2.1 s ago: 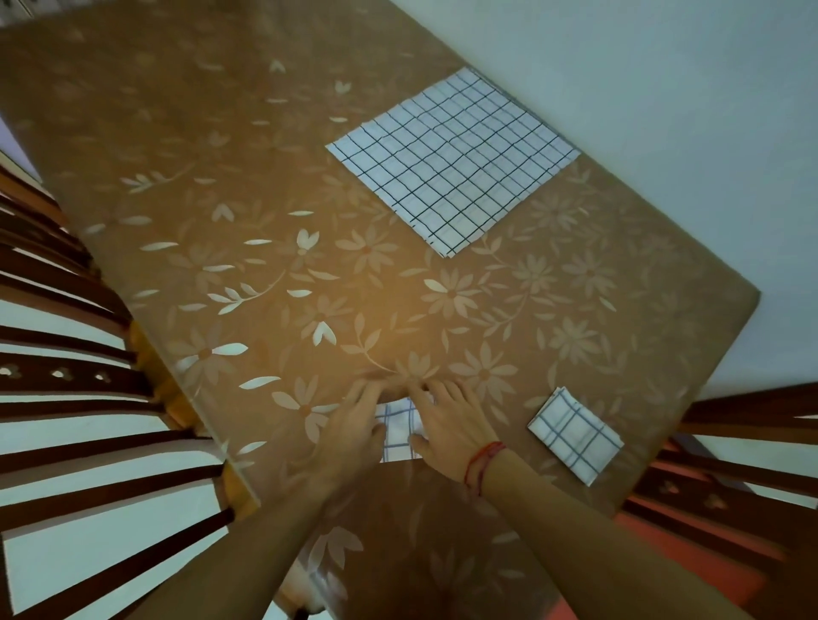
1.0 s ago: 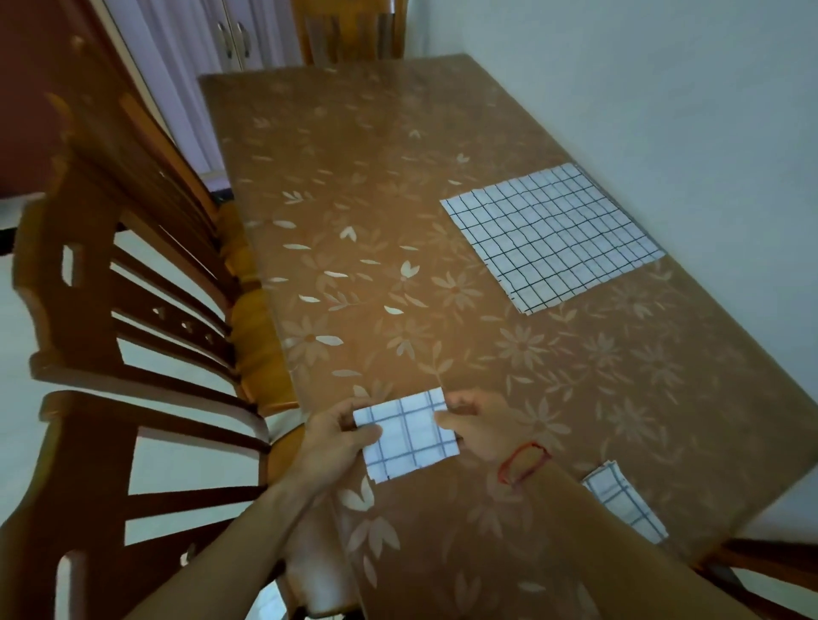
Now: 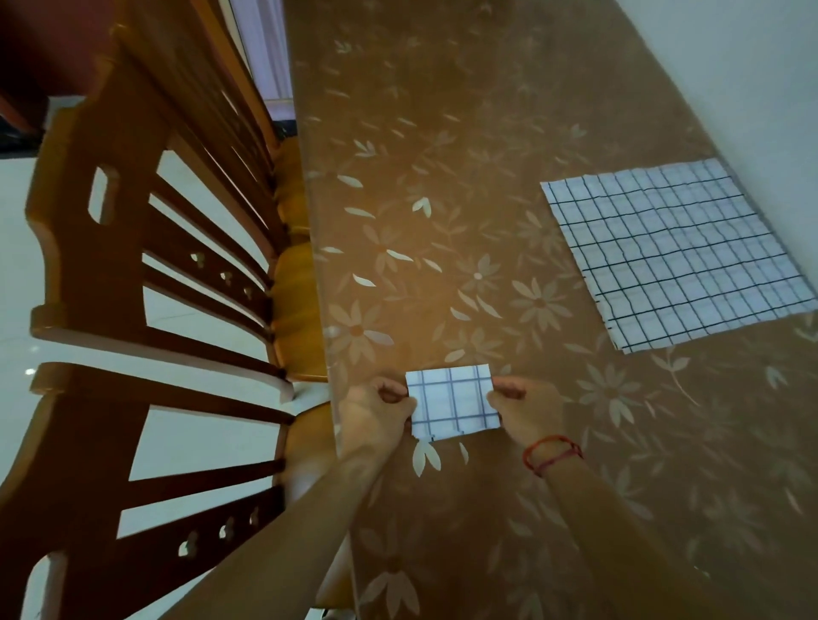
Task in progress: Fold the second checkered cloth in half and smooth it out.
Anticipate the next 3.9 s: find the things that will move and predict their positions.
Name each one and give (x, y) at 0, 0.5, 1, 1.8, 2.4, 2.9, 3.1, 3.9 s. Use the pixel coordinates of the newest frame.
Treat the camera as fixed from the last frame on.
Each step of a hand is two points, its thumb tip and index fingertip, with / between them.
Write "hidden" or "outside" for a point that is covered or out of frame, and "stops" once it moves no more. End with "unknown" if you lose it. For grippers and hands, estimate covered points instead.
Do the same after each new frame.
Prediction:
left hand: (411, 400)/(406, 396) (405, 400)/(403, 398) (415, 400)/(416, 386) (414, 421)/(419, 380) (412, 427)/(414, 383) (398, 426)/(415, 403) (390, 405)/(411, 396) (390, 399)/(405, 388)
right hand: (492, 395)/(484, 380) (487, 392)/(472, 383) (479, 388)/(481, 365) (429, 414)/(434, 373) (474, 450)/(489, 405) (487, 410)/(481, 395) (509, 377)/(502, 410) (499, 368)/(469, 383)

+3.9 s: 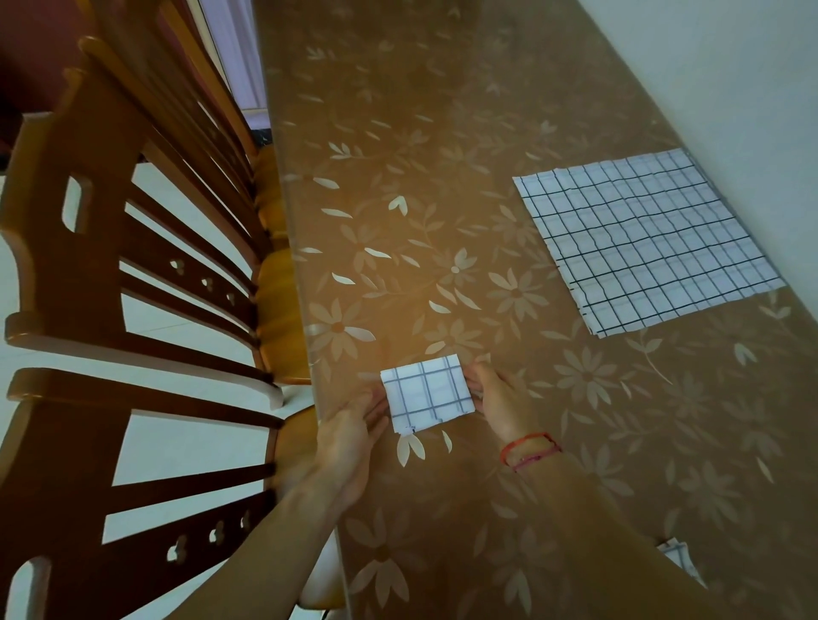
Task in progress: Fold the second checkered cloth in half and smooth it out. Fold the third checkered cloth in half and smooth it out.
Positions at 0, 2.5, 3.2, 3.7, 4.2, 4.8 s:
left hand: (370, 391)/(384, 379) (575, 329)/(571, 289) (594, 330)/(577, 298) unknown
right hand: (475, 355)/(447, 372) (680, 368)/(680, 346) (638, 350)/(644, 329) unknown

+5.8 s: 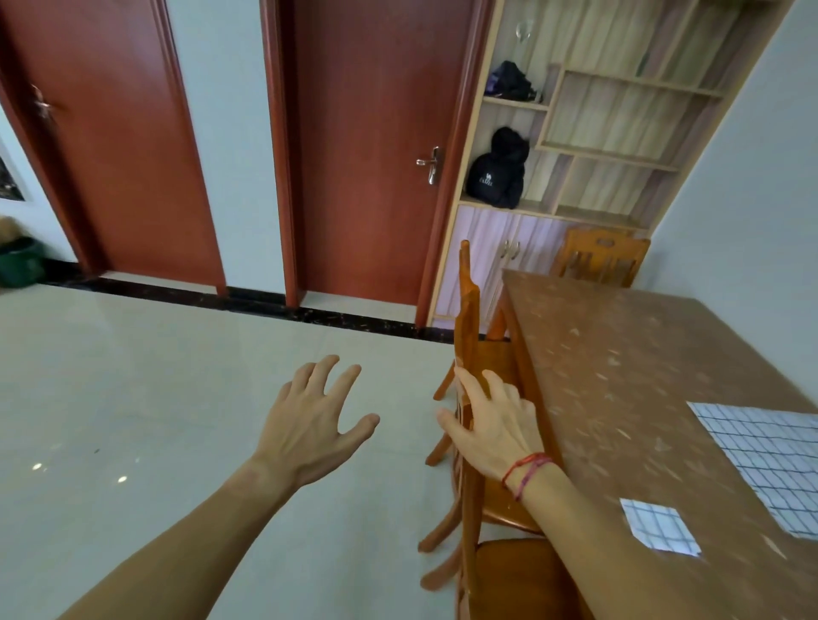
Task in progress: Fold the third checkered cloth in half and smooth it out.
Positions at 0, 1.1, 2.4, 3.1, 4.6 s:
white checkered cloth: (777, 460) (777, 460) (777, 460) (777, 460) (753, 454)
left hand: (375, 413)/(353, 371) (423, 258)/(416, 245) (604, 305)/(621, 305) (655, 368)/(676, 366) (670, 382)/(663, 381)
right hand: (442, 402)/(459, 362) (451, 267)/(465, 254) (634, 340)/(670, 352) (680, 391)/(717, 412) (693, 437)/(726, 448)

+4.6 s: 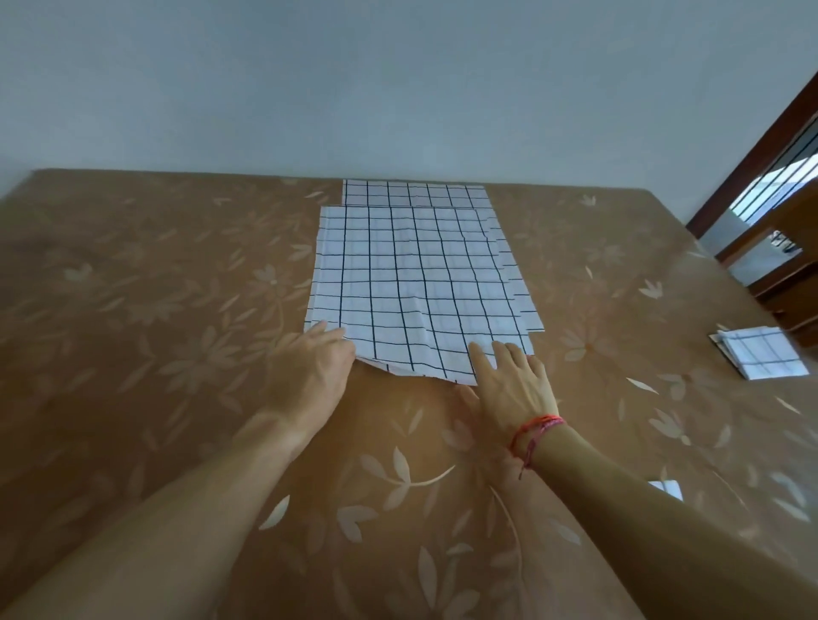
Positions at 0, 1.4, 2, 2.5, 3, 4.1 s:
white checkered cloth: (412, 288) (255, 545) outside outside (280, 569) (272, 569)
left hand: (330, 360)/(334, 379) outside outside outside outside outside
right hand: (459, 380)/(475, 340) outside/(486, 613) outside (452, 460)/(475, 484) (408, 479)/(437, 408) outside

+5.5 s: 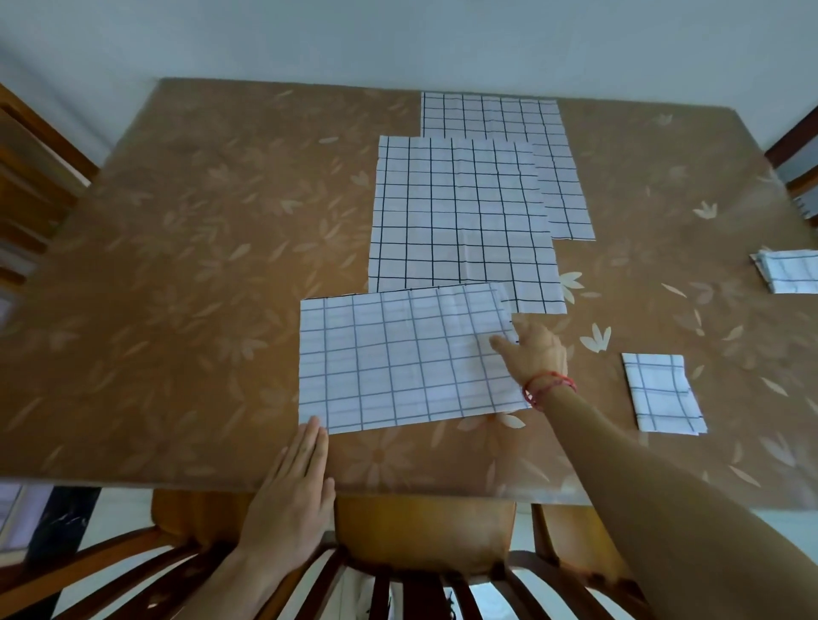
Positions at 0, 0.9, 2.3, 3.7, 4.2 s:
white checkered cloth: (409, 355) (413, 356) (422, 406) (424, 371) (421, 371)
left hand: (331, 475)/(322, 423) (331, 456)/(319, 411) (334, 484)/(379, 423) (363, 410)/(351, 386) (408, 460)/(410, 418)
right hand: (488, 336)/(512, 331) (500, 337)/(511, 347) (536, 502)/(535, 484) (485, 369)/(493, 366) (417, 449)/(427, 402)

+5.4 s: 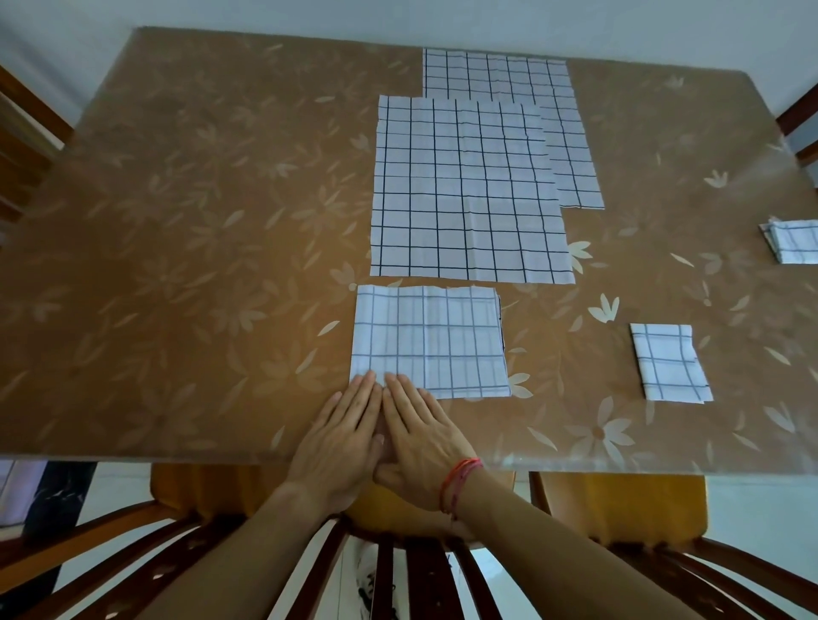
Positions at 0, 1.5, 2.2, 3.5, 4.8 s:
white checkered cloth: (429, 341) (429, 341) (430, 340) (430, 339) (447, 371)
left hand: (378, 425)/(374, 386) (423, 406)/(421, 370) (417, 409)/(419, 380) (420, 407)/(421, 369) (400, 444)/(414, 396)
right hand: (374, 447)/(384, 385) (484, 411)/(488, 390) (516, 373)/(508, 372) (488, 350)/(498, 357) (479, 429)/(468, 417)

